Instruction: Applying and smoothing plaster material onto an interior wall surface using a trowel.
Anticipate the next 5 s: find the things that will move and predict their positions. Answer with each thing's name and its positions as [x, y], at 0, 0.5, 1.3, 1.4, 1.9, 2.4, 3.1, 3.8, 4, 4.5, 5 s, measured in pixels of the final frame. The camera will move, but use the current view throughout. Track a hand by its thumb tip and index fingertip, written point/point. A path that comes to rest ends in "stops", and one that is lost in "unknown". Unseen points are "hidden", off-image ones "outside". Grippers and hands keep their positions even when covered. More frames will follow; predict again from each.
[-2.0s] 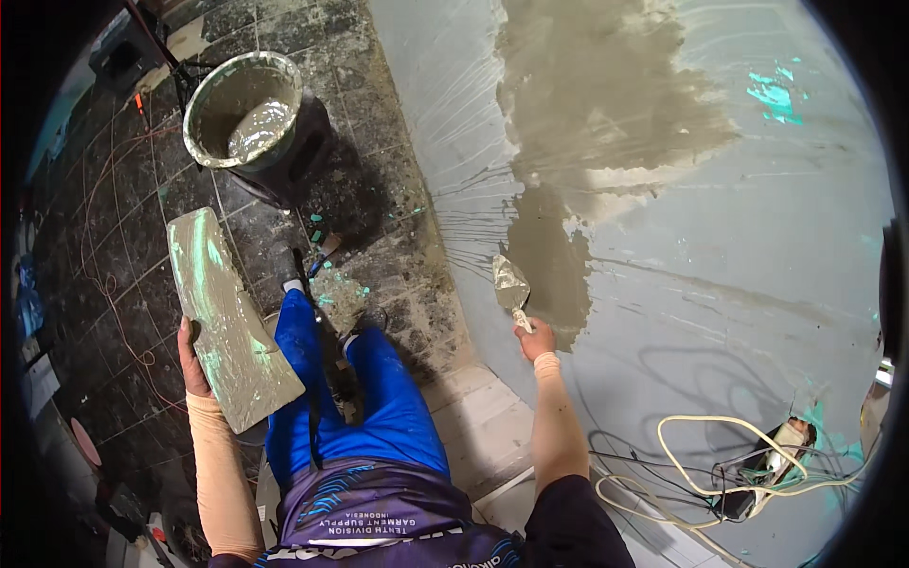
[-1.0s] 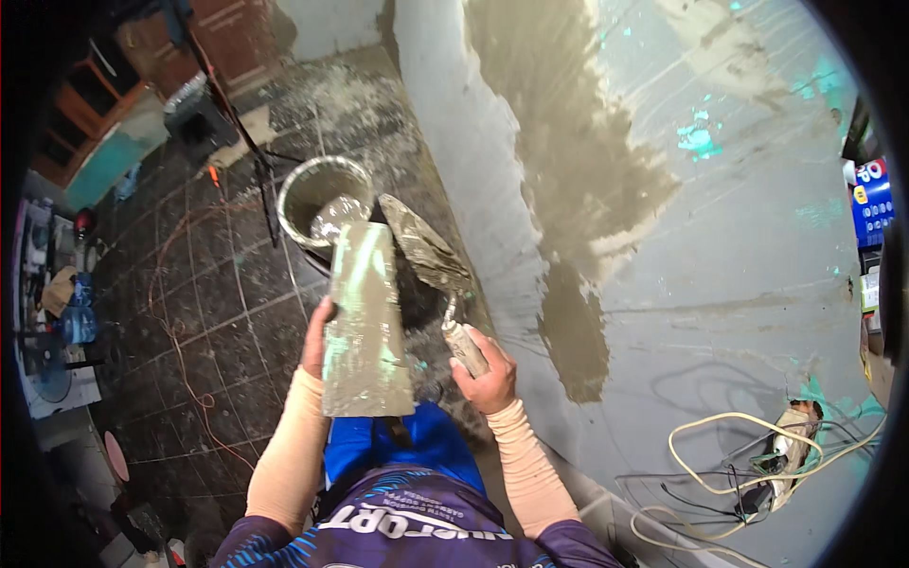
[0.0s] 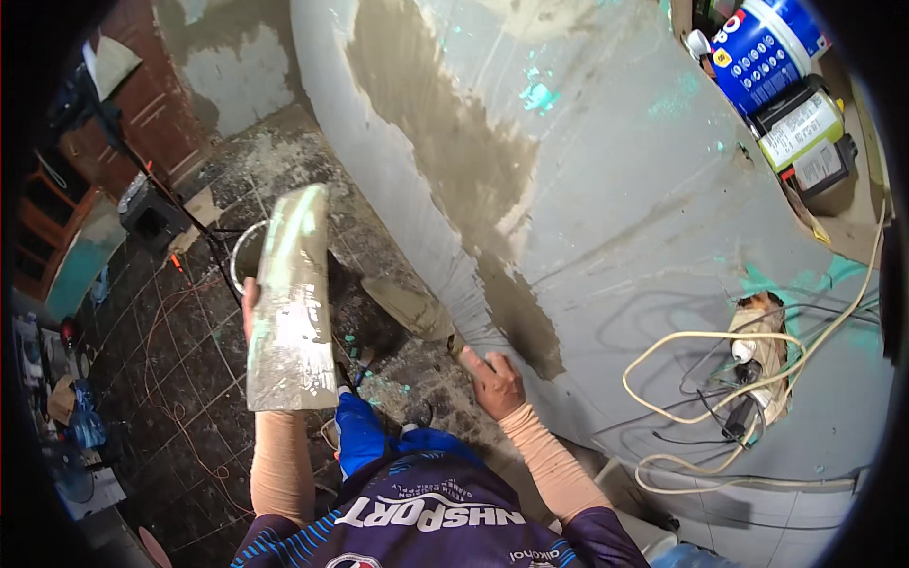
green rectangular plastering float: [293, 300] [263, 330] [279, 316] [279, 314] [265, 296] [298, 322] [214, 354] [277, 324] [348, 326] [466, 318] [483, 309]
pointed trowel with wooden handle: [426, 321] [484, 399] [407, 304] [390, 299] [362, 346] [406, 366] [285, 270] stops
left hand: [247, 280]/[304, 272] [222, 322]/[252, 303] [244, 308]/[272, 297] [244, 306]/[272, 297] [237, 287]/[265, 278] [265, 317]/[291, 306] [187, 363]/[205, 344] [262, 343]/[279, 328] [343, 351]/[350, 332] [461, 330]/[458, 323] [486, 318]/[477, 313]
right hand: [479, 374]/[470, 350] [501, 440]/[505, 420] [432, 372]/[436, 347] [421, 370]/[424, 342] [428, 390]/[405, 361] [437, 404]/[432, 376] [288, 275]/[295, 279] [379, 333]/[381, 325] [453, 393]/[455, 384] [542, 435]/[540, 430] [549, 443]/[547, 437]

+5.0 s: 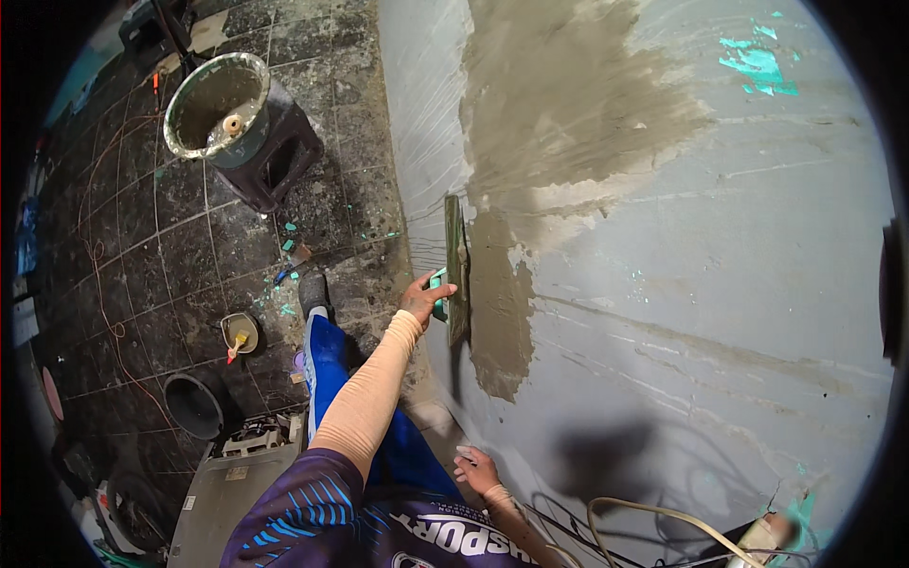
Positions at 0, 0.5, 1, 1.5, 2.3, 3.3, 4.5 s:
green rectangular plastering float: [454, 273] [475, 271] [502, 279] [433, 276] [531, 316] [512, 333] [484, 317]
left hand: [452, 288]/[443, 272] [485, 290]/[452, 272] [513, 303]/[468, 282] [445, 293]/[411, 284] [531, 360]/[489, 327] [520, 365]/[481, 343] [493, 334]/[460, 319]
right hand: [456, 460]/[456, 450] [452, 459]/[453, 450] [446, 458]/[443, 447] [446, 466]/[446, 456] [445, 465]/[445, 455] [447, 473]/[445, 464] [456, 481]/[459, 470]

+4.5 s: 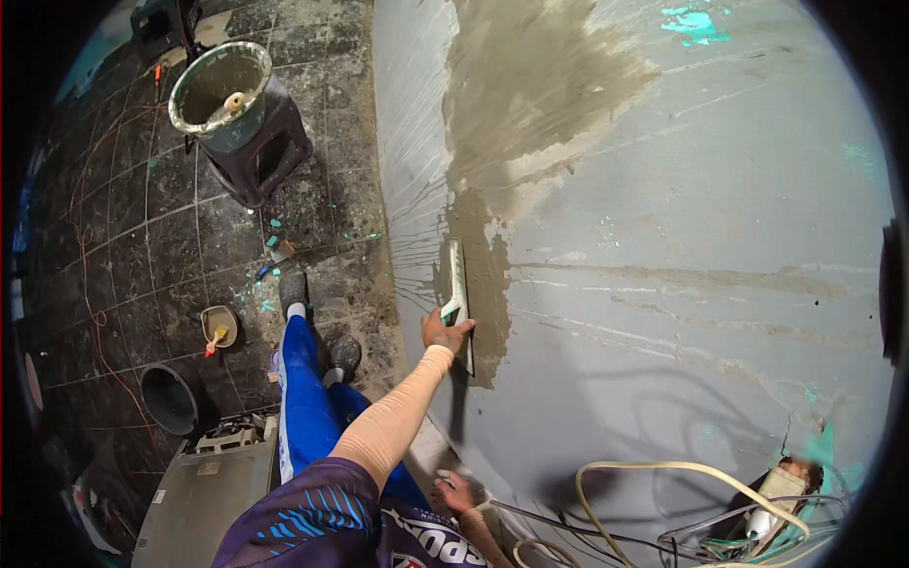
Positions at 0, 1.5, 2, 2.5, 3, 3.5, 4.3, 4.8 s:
green rectangular plastering float: [460, 307] [406, 317] [409, 312] [389, 325] [389, 340] [386, 334] [445, 317] [501, 350]
left hand: [470, 323]/[436, 309] [431, 357]/[395, 328] [430, 362]/[384, 321] [387, 334]/[388, 326] [356, 319]/[391, 323] [344, 309]/[386, 315] [431, 305]/[435, 309] [478, 343]/[483, 350]
right hand: [435, 480]/[438, 470] [414, 409]/[443, 367] [417, 415]/[446, 363] [435, 419]/[448, 363] [452, 396]/[442, 349] [442, 412]/[431, 371] [453, 476]/[454, 461] [440, 469]/[439, 455]

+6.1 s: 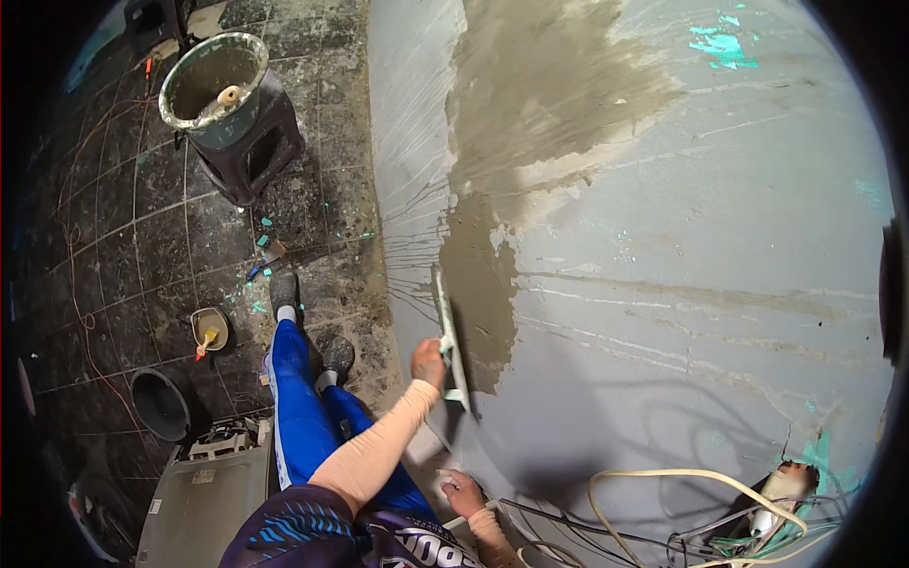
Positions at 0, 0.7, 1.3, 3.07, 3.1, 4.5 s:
green rectangular plastering float: [452, 338] [491, 385] [465, 307] [124, 192] [122, 193] [182, 73]
pointed trowel with wooden handle: [226, 98] [226, 98] [226, 98] [198, 82] [191, 89] [218, 70]
left hand: [434, 341]/[442, 346] [468, 378]/[475, 383] [441, 300]/[444, 306] [107, 193]/[124, 192] [107, 191]/[125, 190] [141, 65]/[182, 49]
right hand: [441, 485]/[438, 473] [433, 485]/[433, 474] [431, 497]/[430, 487] [214, 116]/[220, 105] [209, 121]/[216, 110] [290, 235]/[294, 189]

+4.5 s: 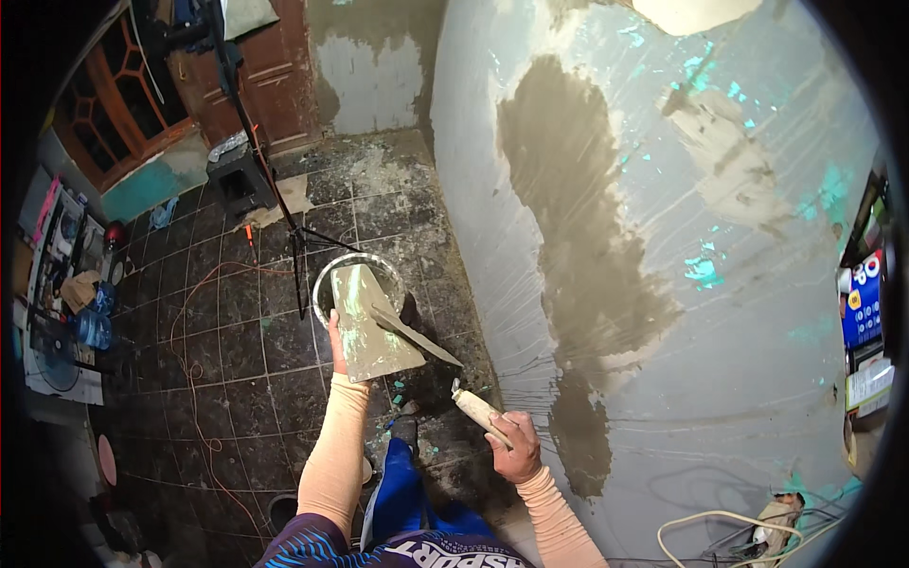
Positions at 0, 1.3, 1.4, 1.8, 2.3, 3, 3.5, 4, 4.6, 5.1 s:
green rectangular plastering float: [371, 322] [434, 416] [460, 435] [517, 457] [551, 445] [592, 450] [531, 444] [554, 441] [605, 446] [543, 437]
pointed trowel with wooden handle: [433, 355] [391, 329] stops
left hand: [332, 313]/[359, 299] [406, 407]/[428, 402] [434, 425]/[452, 420] [504, 457]/[512, 451] [542, 445]/[543, 440] [598, 457]/[586, 446] [527, 443]/[521, 437] [551, 443]/[546, 436] [600, 453]/[593, 442] [525, 439]/[522, 433]
right hand: [491, 436]/[494, 417] [531, 557]/[530, 551] outside/[541, 565] outside outside outside outside outside outside outside

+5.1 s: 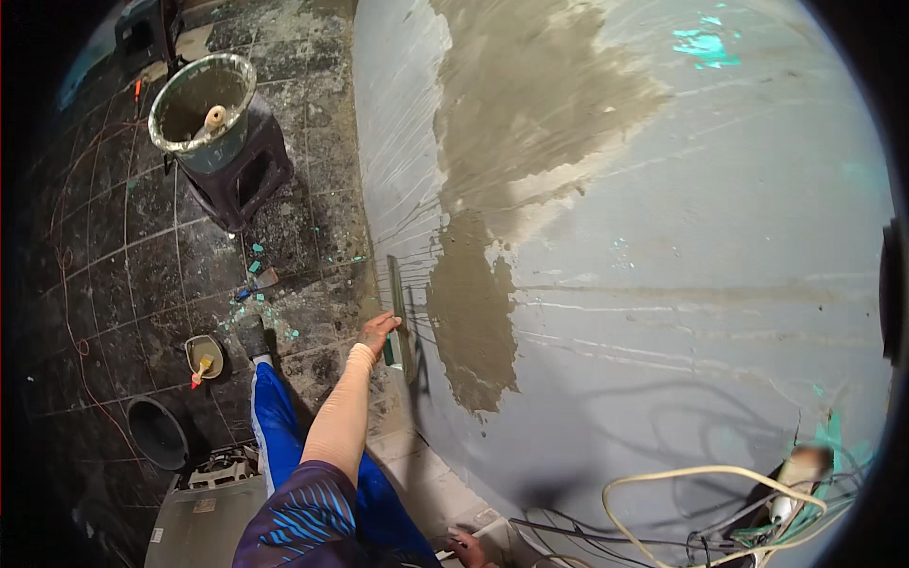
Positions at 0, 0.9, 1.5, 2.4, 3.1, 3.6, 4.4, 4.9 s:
green rectangular plastering float: [399, 319] [464, 296] [383, 269] [374, 272] [424, 324] [409, 344] [491, 377] [407, 349]
left hand: [374, 318]/[373, 313] [441, 294]/[446, 284] [385, 269]/[380, 261] [372, 276]/[366, 263] [432, 333]/[419, 315] [415, 355]/[402, 341] [489, 396]/[473, 370] [410, 351]/[397, 338]
right hand: [435, 540]/[435, 529] [431, 528]/[430, 516] [432, 531]/[432, 519] [426, 526]/[425, 513] [422, 536]/[418, 527] [431, 530]/[430, 516] [424, 528]/[421, 516] [430, 530]/[429, 517]

